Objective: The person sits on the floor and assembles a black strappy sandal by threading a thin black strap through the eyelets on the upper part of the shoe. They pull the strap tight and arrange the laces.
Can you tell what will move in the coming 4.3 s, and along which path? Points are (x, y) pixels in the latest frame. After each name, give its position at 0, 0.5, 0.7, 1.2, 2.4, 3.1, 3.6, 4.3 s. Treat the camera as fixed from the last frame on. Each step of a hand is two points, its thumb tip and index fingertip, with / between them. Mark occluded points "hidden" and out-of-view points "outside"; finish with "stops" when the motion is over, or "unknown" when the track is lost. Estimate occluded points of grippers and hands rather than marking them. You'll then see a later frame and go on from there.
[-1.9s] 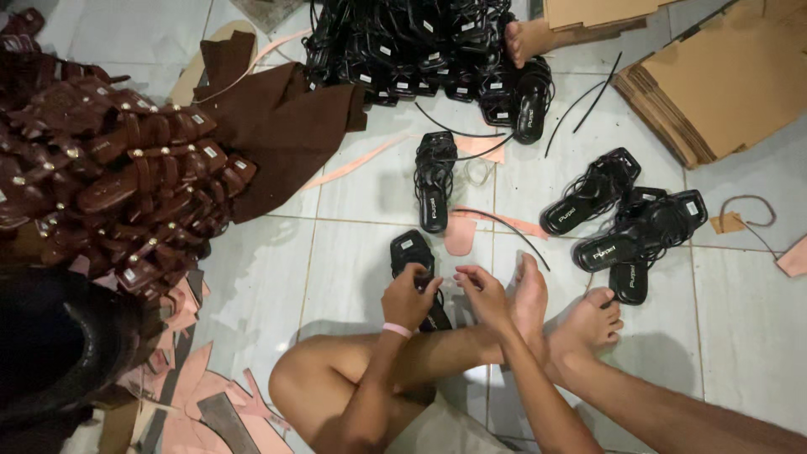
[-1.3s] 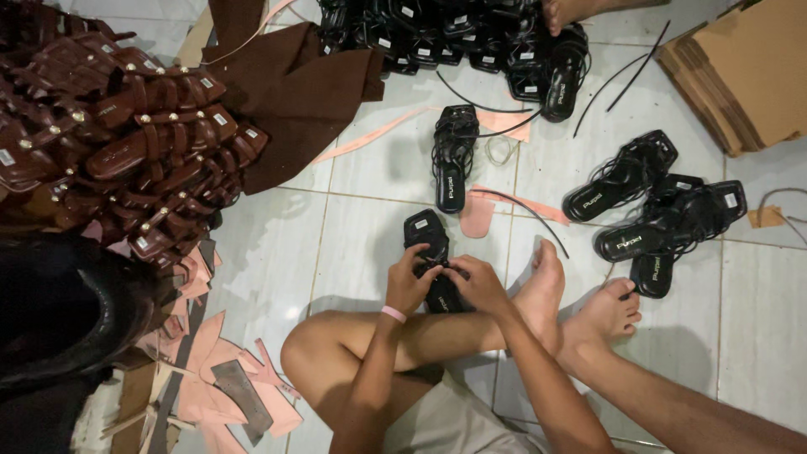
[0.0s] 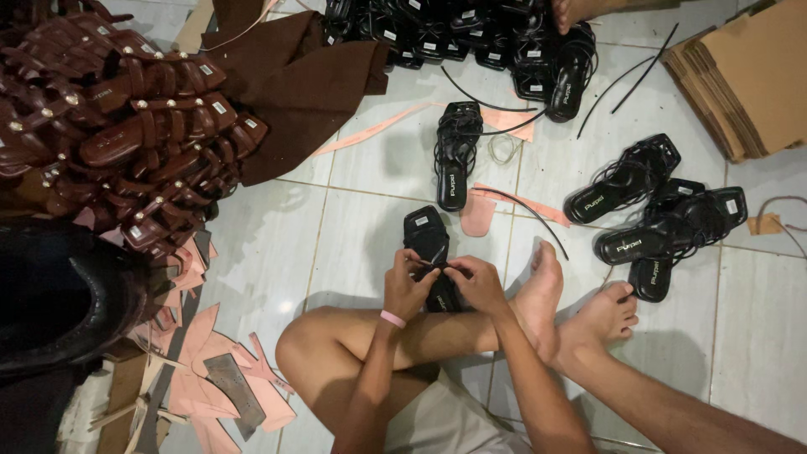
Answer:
left hand: (437, 269)/(417, 257) (437, 272)/(415, 261) (437, 275)/(415, 254) (423, 280)/(431, 257) (424, 272)/(434, 251) (431, 273)/(433, 257) (428, 272)/(430, 264) (406, 282)/(414, 263)

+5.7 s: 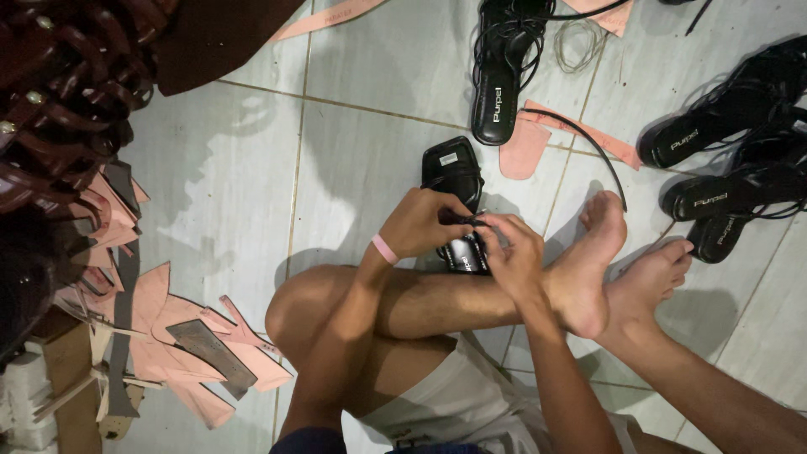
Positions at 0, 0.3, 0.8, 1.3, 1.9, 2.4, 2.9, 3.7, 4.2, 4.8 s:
left hand: (468, 230)/(468, 216) (467, 232)/(467, 220) (443, 233)/(450, 216) (436, 237)/(448, 218) (449, 201)/(465, 198) (468, 220)/(463, 210) (469, 224)/(460, 212) (436, 236)/(430, 223) (438, 239)/(430, 223) (423, 229)/(430, 213)
right hand: (482, 225)/(482, 215) (482, 227)/(483, 216) (481, 237)/(494, 217) (477, 227)/(486, 218) (489, 228)/(486, 213) (482, 215)/(481, 206) (483, 215)/(481, 208) (456, 226)/(458, 192) (457, 225)/(458, 216) (470, 235)/(471, 201)

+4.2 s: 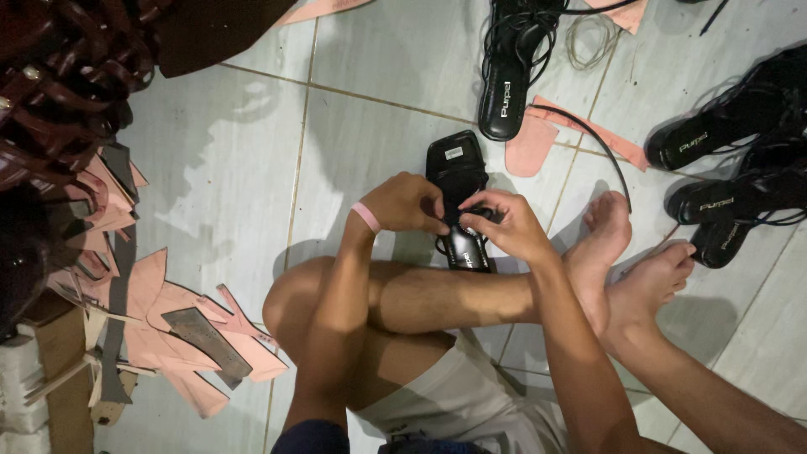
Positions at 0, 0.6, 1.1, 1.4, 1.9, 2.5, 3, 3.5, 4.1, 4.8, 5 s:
thin black strap: (598, 136) (598, 136) (598, 136) (598, 136) (598, 136) (598, 136) (598, 136) (598, 136) (598, 136) (577, 134) (556, 138)
left hand: (443, 234)/(435, 217) (428, 223)/(435, 207) (426, 233)/(435, 215) (430, 233)/(433, 219) (420, 182)/(416, 173) (422, 125)/(412, 121) (432, 136)/(422, 131) (434, 144)/(426, 140) stops
right hand: (462, 219)/(463, 210) (475, 230)/(477, 195) (488, 232)/(504, 212) (487, 231)/(493, 219) (507, 225)/(506, 216) (600, 258)/(603, 248) (597, 257)/(600, 245) (596, 250)/(597, 236) (587, 268)/(586, 246) (608, 177)/(616, 173) (648, 174)/(654, 169)

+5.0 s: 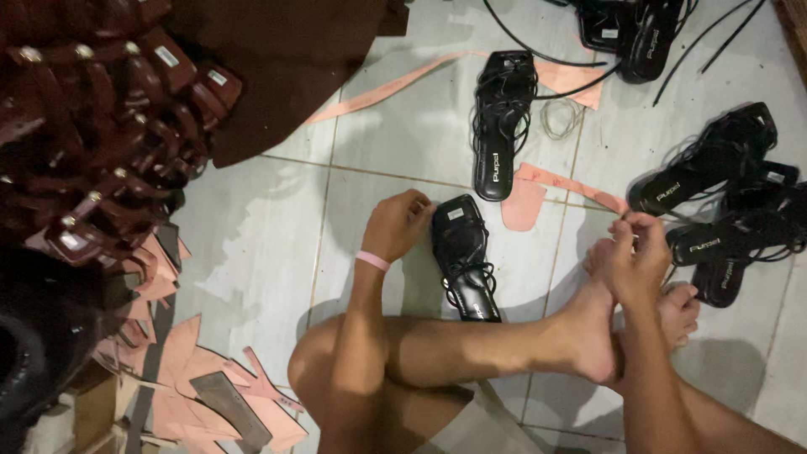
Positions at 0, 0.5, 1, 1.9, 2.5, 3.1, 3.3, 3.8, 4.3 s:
thin black strap: (542, 199) (490, 212) (444, 153) (493, 232) (523, 251) (502, 276) (512, 260) (482, 239) (476, 239)
left hand: (433, 209)/(425, 206) (443, 216)/(438, 205) (444, 236)/(453, 226) (460, 241)/(465, 238) (465, 231)/(467, 223) (464, 221)/(464, 218) (466, 223)/(465, 220) stops
right hand: (622, 223)/(627, 219) (498, 197)/(498, 190) (456, 193)/(460, 188) (486, 194)/(468, 211) (496, 219)/(486, 201) (516, 335)/(511, 324) (515, 315)/(516, 304) (455, 255)/(452, 247) (453, 248)/(456, 247)

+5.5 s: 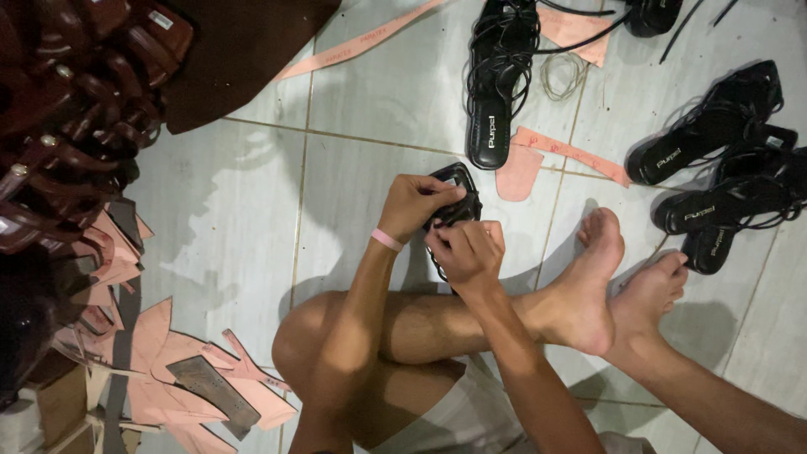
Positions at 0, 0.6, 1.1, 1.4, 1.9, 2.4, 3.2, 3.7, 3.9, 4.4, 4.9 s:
thin black strap: (462, 212) (461, 212) (463, 212) (464, 208) (471, 204) (495, 217) (487, 211) (481, 208) (482, 207) (496, 207) (490, 206)
right hand: (433, 225)/(442, 238) (438, 218)/(444, 238) (449, 222)/(459, 224) (475, 206)/(479, 194) (483, 214)/(483, 224) (535, 228)/(537, 237) (488, 208)/(466, 188) (476, 211)/(472, 204) (471, 206)/(472, 200) (470, 207)/(469, 192) (474, 208)/(480, 201)

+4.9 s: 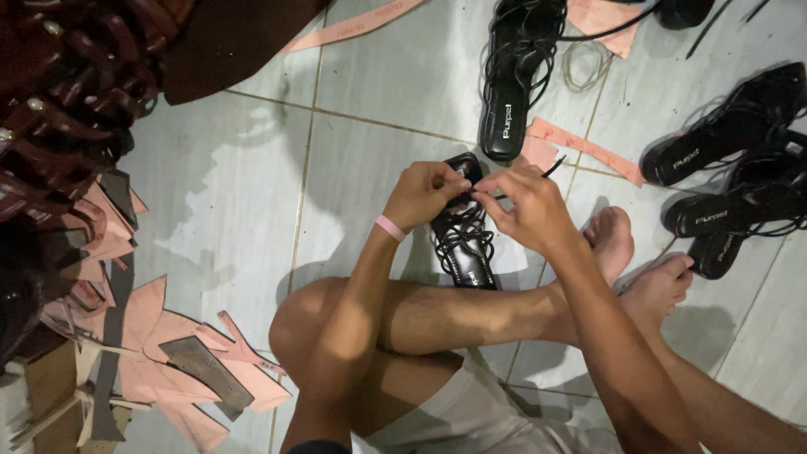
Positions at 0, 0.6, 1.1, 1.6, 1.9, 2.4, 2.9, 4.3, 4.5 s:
thin black strap: (497, 195) (500, 201) (505, 204) (509, 207) (498, 202) (513, 222) (511, 232) (491, 213) (504, 213)
left hand: (465, 184)/(462, 188) (464, 187)/(460, 189) (465, 186)/(461, 192) (462, 183)/(459, 191) (460, 182)/(458, 188) (457, 181)/(455, 188) (450, 189)/(444, 189) (449, 213)/(449, 186) (447, 204)/(450, 183)
right hand: (481, 197)/(488, 189) (478, 205)/(477, 185) (496, 203)/(480, 193) (499, 200)/(509, 187) (513, 214)/(506, 207) (479, 212)/(485, 204) (478, 224)/(494, 219) (488, 219)/(499, 208) (490, 213)/(486, 204)

